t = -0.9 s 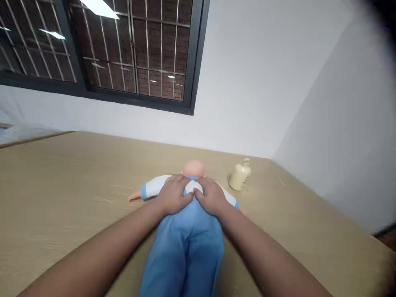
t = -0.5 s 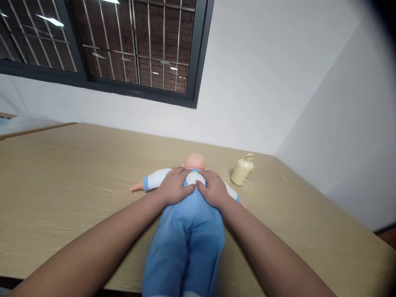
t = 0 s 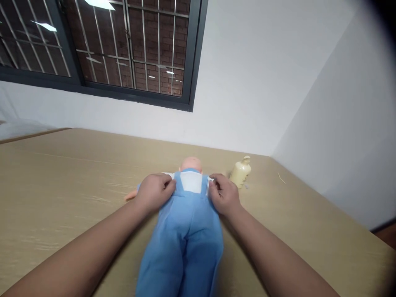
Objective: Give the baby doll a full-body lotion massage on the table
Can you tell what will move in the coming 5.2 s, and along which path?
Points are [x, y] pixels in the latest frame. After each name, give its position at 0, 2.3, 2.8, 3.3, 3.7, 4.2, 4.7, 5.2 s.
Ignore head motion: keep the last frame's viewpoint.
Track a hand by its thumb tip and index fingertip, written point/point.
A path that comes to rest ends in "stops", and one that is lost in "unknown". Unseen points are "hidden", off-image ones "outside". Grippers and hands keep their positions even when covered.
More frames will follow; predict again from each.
baby doll in blue overalls: [188, 208] [226, 212] [238, 254] [235, 286] [235, 286] [235, 287] [235, 288] [232, 282]
left hand: [175, 181]/[170, 191] [208, 239]/[221, 217] [214, 277]/[234, 244] outside/[210, 277] [202, 282]/[200, 271] unknown

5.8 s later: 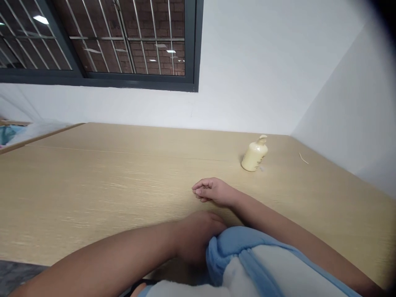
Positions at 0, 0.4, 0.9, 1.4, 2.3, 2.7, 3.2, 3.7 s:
left hand: [222, 264]/[222, 252] [221, 258]/[229, 244] [219, 258]/[233, 236] stops
right hand: [196, 193]/[193, 191] [196, 192]/[194, 191] [200, 185]/[197, 188] [200, 189]/[197, 189] stops

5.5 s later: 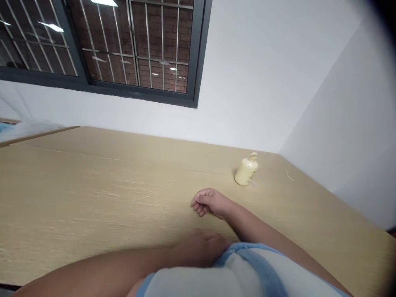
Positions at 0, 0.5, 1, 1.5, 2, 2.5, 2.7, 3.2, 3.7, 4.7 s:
baby doll in blue overalls: [241, 272] [238, 249] [209, 206] [199, 196] [202, 195] [200, 195] [206, 208] stops
left hand: [222, 252]/[227, 250] [219, 232]/[225, 218] [201, 205]/[204, 194] [194, 197]/[190, 179] [189, 181]/[188, 186] [188, 185]/[183, 176] [185, 180]/[182, 186] [188, 155]/[188, 158] [200, 159]/[198, 159] [197, 163]/[196, 161]

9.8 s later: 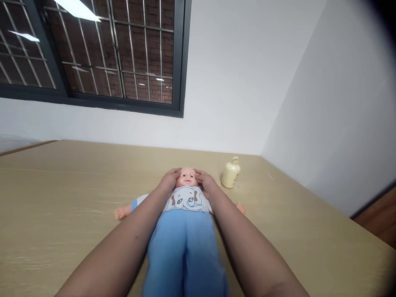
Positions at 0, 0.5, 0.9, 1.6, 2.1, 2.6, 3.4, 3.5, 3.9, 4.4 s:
left hand: [184, 171]/[184, 170] [188, 175]/[185, 170] [188, 187]/[190, 172] [187, 181]/[187, 170] [187, 183]/[188, 170] [190, 183]/[186, 169] [188, 184]/[186, 170] [187, 185]/[185, 170] [184, 182]/[185, 170] [187, 185]/[184, 169]
right hand: [193, 176]/[193, 170] [190, 176]/[190, 170] [189, 187]/[189, 170] [193, 180]/[194, 168] [192, 185]/[193, 168] [189, 184]/[194, 167] [189, 185]/[193, 167] [190, 186]/[193, 167] [194, 184]/[193, 167] [190, 187]/[193, 167]

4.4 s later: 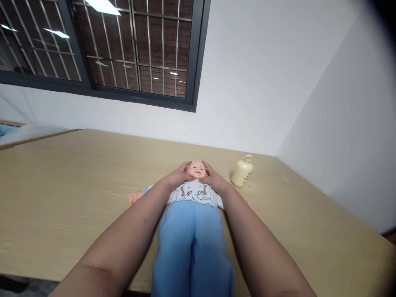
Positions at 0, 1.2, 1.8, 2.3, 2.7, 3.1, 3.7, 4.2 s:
left hand: [196, 179]/[194, 163] [193, 178]/[195, 162] [196, 179]/[194, 162] [192, 178]/[193, 163] [191, 167]/[191, 162] [202, 151]/[199, 149] [239, 150]/[242, 157] [217, 143]/[224, 148]
right hand: [199, 180]/[204, 162] [203, 180]/[203, 162] [198, 180]/[203, 162] [203, 179]/[202, 162] [202, 170]/[202, 163] [247, 153]/[241, 148] [251, 162]/[245, 153] [235, 151]/[235, 141]

